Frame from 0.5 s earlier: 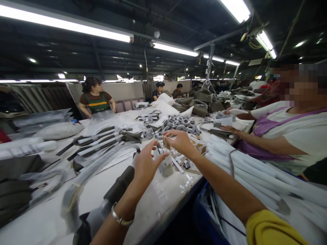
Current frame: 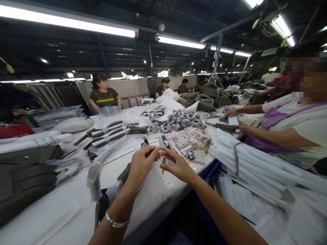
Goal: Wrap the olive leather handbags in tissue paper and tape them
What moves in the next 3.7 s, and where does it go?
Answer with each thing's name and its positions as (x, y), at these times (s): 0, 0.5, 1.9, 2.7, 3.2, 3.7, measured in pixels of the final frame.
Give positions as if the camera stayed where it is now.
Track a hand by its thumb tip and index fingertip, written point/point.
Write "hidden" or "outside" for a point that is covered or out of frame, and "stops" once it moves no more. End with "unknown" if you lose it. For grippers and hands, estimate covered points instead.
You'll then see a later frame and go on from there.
brown hang tag with string: (163, 162) (170, 167) (128, 179) (111, 204) (83, 200) (77, 217)
left hand: (160, 147)/(162, 151) (162, 150)/(162, 155) (83, 177)/(87, 168) (64, 205)/(67, 194) unknown
right hand: (162, 165)/(160, 147) (171, 162)/(164, 157) (121, 174)/(120, 180) (113, 203)/(110, 204) (78, 206)/(84, 192) (76, 219)/(70, 188)

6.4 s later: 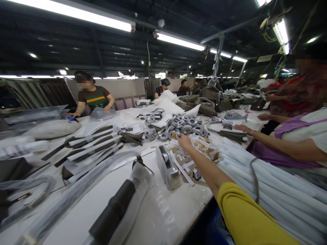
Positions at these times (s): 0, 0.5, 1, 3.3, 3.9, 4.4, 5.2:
coiled strap in clear wrap: hidden hidden (160, 143) hidden (89, 209) (95, 205) (86, 213)
brown and white paper strip: hidden hidden hidden (183, 181) (123, 209) (110, 238) (96, 238)

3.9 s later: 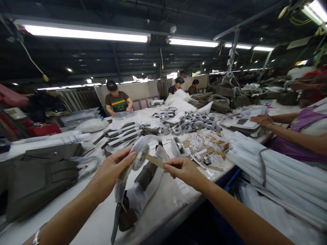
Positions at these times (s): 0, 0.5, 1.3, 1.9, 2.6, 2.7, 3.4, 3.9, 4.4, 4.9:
coiled strap in clear wrap: (140, 157) (144, 154) (141, 156) (142, 155) (141, 168) (141, 169) (142, 162) (143, 158) (141, 156) (142, 154)
brown and white paper strip: (156, 161) (155, 164) (147, 165) (142, 171) (143, 162) (143, 163) (142, 165) (140, 164) (136, 162) (139, 161)
piece of clear tape: hidden hidden hidden hidden hidden hidden hidden hidden (186, 151) (178, 161)
left hand: (137, 153)/(137, 146) (141, 159)/(141, 149) (138, 156)/(120, 141) (143, 165)/(140, 146) (143, 162)/(144, 155) (142, 163)/(143, 155) (142, 176)/(141, 155) (143, 168)/(138, 159) (140, 165)/(136, 157) (141, 164)/(137, 157)
right hand: (165, 166)/(163, 170) (145, 158)/(142, 161) (151, 153)/(143, 160) (145, 166)/(142, 171) (149, 162)/(149, 171) (148, 163)/(147, 172) (145, 167)/(146, 174) (178, 147)/(177, 147) (188, 152)/(186, 154) (181, 163)/(180, 165)

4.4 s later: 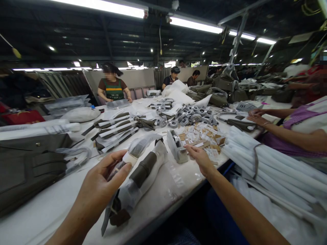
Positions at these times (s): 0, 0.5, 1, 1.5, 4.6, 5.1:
olive handbag wrapped in tissue: (142, 176) (142, 176) (142, 176) (142, 176) (138, 119) (144, 107)
brown hang tag with string: (120, 217) (120, 217) (120, 217) (120, 217) hidden (144, 107)
coiled strap in clear wrap: (134, 152) (136, 150) (131, 153) (132, 152) (129, 97) (141, 85)
brown and white paper strip: (129, 159) (132, 157) (132, 160) (135, 159) (133, 97) (141, 86)
piece of clear tape: (183, 146) (175, 156) (135, 161) (138, 161) hidden hidden
left hand: (132, 163)/(128, 153) (134, 162)/(130, 152) (134, 168)/(131, 156) (133, 167)/(131, 155) (131, 123)/(132, 122) (116, 106)/(115, 106)
right hand: (185, 147)/(182, 148) (179, 159)/(177, 160) (136, 164)/(140, 173) (143, 164)/(139, 171) (131, 95)/(133, 106) (139, 86)/(143, 87)

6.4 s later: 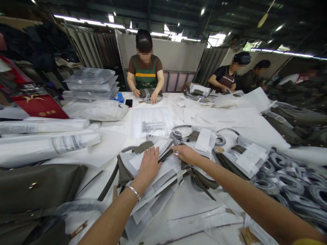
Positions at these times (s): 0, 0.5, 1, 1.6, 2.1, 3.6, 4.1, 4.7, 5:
olive handbag wrapped in tissue: (146, 159) (147, 159) (145, 158) (146, 158) (148, 157) (145, 158) (146, 159) (140, 164) (126, 192)
left hand: (160, 162)/(159, 148) (160, 162)/(159, 148) (161, 162)/(159, 149) (161, 162)/(165, 148) (160, 161)/(165, 148) (159, 163)/(165, 149) (158, 164)/(164, 149) (153, 175)/(168, 160) (152, 220)/(185, 207)
right hand: (176, 153)/(170, 148) (171, 149)/(169, 150) (159, 142)/(160, 142) (159, 137)/(158, 138) (159, 133)/(158, 134) unknown

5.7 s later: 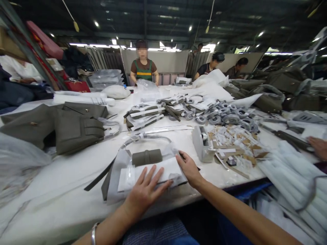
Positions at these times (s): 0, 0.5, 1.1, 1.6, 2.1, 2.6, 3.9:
olive handbag wrapped in tissue: (147, 171) (149, 184) (147, 178) (146, 175) (145, 172) (144, 173) (144, 174)
left hand: (162, 187)/(172, 181) (164, 203)/(175, 195) (161, 196)/(170, 189) (156, 194)/(166, 187) (152, 186)/(166, 181) stops
right hand: (176, 155)/(175, 151) (172, 153)/(166, 151) (163, 142)/(160, 143) (166, 134)/(166, 136) (179, 167)/(174, 158) (172, 174)/(163, 166) (184, 175)/(176, 165)

